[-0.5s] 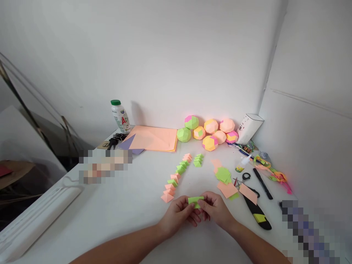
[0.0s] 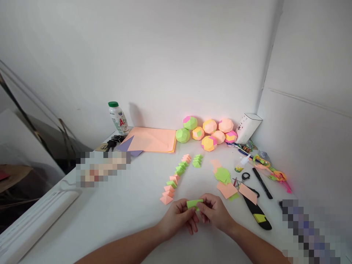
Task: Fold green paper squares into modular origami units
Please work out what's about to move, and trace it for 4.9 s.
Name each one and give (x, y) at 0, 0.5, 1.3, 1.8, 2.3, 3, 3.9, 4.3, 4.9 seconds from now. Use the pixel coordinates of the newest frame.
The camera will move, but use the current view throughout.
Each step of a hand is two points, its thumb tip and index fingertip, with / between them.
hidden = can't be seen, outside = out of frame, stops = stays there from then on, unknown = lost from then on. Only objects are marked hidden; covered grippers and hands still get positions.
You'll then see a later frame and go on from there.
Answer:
green paper square: (194, 204) (194, 201) (196, 204) (193, 204) (198, 205) (199, 206) (198, 212) (193, 206) (195, 202)
left hand: (198, 206)/(194, 212) (198, 205)/(195, 213) (200, 209)/(195, 216) (198, 209)/(193, 212) (200, 209)/(194, 216) (194, 202)/(194, 206) (197, 208)/(196, 207) (193, 200)/(193, 206) (199, 210)/(196, 212)
right hand: (197, 203)/(200, 208) (196, 205)/(200, 209) (197, 213)/(199, 213) (207, 208)/(208, 208) (195, 213)/(199, 213) (199, 206)/(199, 210) (200, 211)/(198, 211) (198, 220)/(196, 211) (199, 204)/(201, 210)

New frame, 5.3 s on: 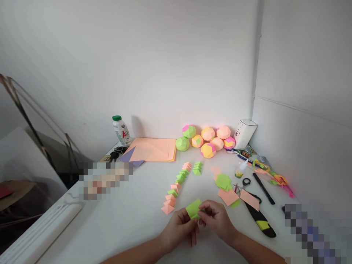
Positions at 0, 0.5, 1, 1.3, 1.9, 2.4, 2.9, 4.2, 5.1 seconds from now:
green paper square: (194, 209) (193, 210) (194, 211) (195, 211) (196, 216) (194, 214) (196, 211) (201, 216) (200, 218)
left hand: (201, 218)/(199, 223) (200, 217)/(200, 225) (199, 215)/(197, 224) (199, 215)/(195, 224) (200, 220)/(194, 225) (199, 218)/(194, 226) (196, 214)/(189, 212) (197, 215)/(198, 222) (195, 217)/(195, 209)
right hand: (199, 212)/(200, 214) (199, 213)/(200, 215) (199, 213)/(197, 202) (197, 216)/(202, 221) (205, 224)/(208, 223) (198, 221)/(197, 212) (199, 216)/(198, 208) (199, 215)/(203, 216) (200, 215)/(203, 219)

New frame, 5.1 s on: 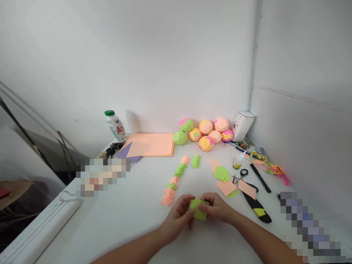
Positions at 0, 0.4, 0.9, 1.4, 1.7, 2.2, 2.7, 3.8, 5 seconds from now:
green paper square: (199, 209) (196, 203) (196, 202) (194, 199) (194, 198) (194, 200) (195, 200) (195, 202) (195, 204)
left hand: (194, 208)/(194, 201) (191, 205)/(192, 194) (193, 203)/(196, 212) (191, 198)/(196, 207) (193, 201)/(196, 206) (196, 205)/(195, 212) (196, 205)/(196, 212) (195, 204)/(195, 211) (198, 209)/(193, 214)
right hand: (198, 206)/(202, 210) (198, 210)/(202, 207) (201, 204)/(198, 209) (197, 204)/(197, 209) (198, 202)/(197, 203) (198, 202)/(199, 207) (198, 203)/(199, 207) (196, 206)/(200, 210) (198, 211)/(201, 215)

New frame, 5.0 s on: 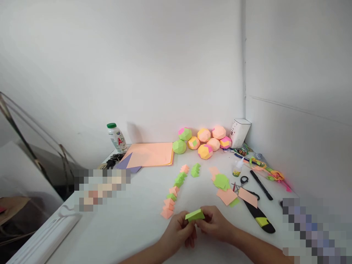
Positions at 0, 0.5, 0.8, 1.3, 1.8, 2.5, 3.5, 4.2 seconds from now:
green paper square: (195, 215) (201, 206) (195, 211) (197, 215) (198, 222) stops
left hand: (198, 220)/(193, 226) (194, 215)/(188, 219) (193, 213)/(182, 217) (193, 215)/(196, 216) (194, 217)/(194, 222) (193, 218)/(198, 209) (197, 221)/(202, 215) (196, 220)/(203, 218)
right hand: (198, 222)/(202, 226) (202, 214)/(203, 216) (201, 220)/(203, 223) (203, 216)/(197, 214) (197, 220)/(209, 223) (198, 219)/(202, 223) (197, 216)/(199, 214) (197, 216)/(199, 216)

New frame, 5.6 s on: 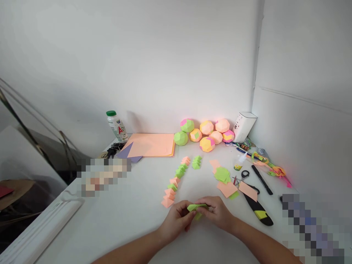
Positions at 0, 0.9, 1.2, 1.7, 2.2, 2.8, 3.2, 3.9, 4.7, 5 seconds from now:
green paper square: (196, 210) (198, 215) (199, 214) (198, 220) (199, 220) (197, 213) (197, 210) (196, 211) (195, 210) (197, 214)
left hand: (197, 210)/(195, 214) (193, 204)/(190, 210) (189, 200)/(185, 207) (196, 210)/(191, 215) (195, 209)/(191, 213) (193, 206)/(188, 211) (187, 196)/(186, 206) (190, 205)/(186, 206) (194, 210)/(198, 201) (197, 212)/(203, 216)
right hand: (198, 208)/(195, 208) (197, 209)/(195, 213) (198, 207)/(196, 211) (195, 212)/(195, 217) (197, 212)/(197, 216) (205, 207)/(206, 207) (200, 203)/(203, 209) (199, 207)/(196, 198) (198, 207)/(205, 212) (198, 210)/(200, 203)

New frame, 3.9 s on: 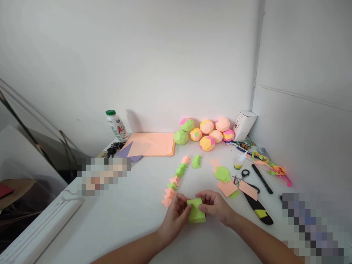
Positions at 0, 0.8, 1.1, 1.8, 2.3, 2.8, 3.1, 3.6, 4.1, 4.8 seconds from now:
green paper square: (196, 210) (196, 209) (197, 213) (196, 216) (196, 216) (195, 218) (196, 215) stops
left hand: (190, 204)/(186, 205) (195, 209)/(198, 200) (197, 212)/(203, 215) (196, 211)/(204, 211) (195, 211)/(203, 214) (197, 212)/(200, 219) (196, 209)/(194, 216) (196, 209)/(194, 217) (191, 204)/(194, 219) (191, 203)/(187, 209)
right hand: (199, 206)/(196, 198) (198, 207)/(205, 211) (199, 209)/(200, 202) (198, 208)/(200, 208) (199, 205)/(202, 206) (198, 212)/(196, 208) (198, 207)/(198, 210) stops

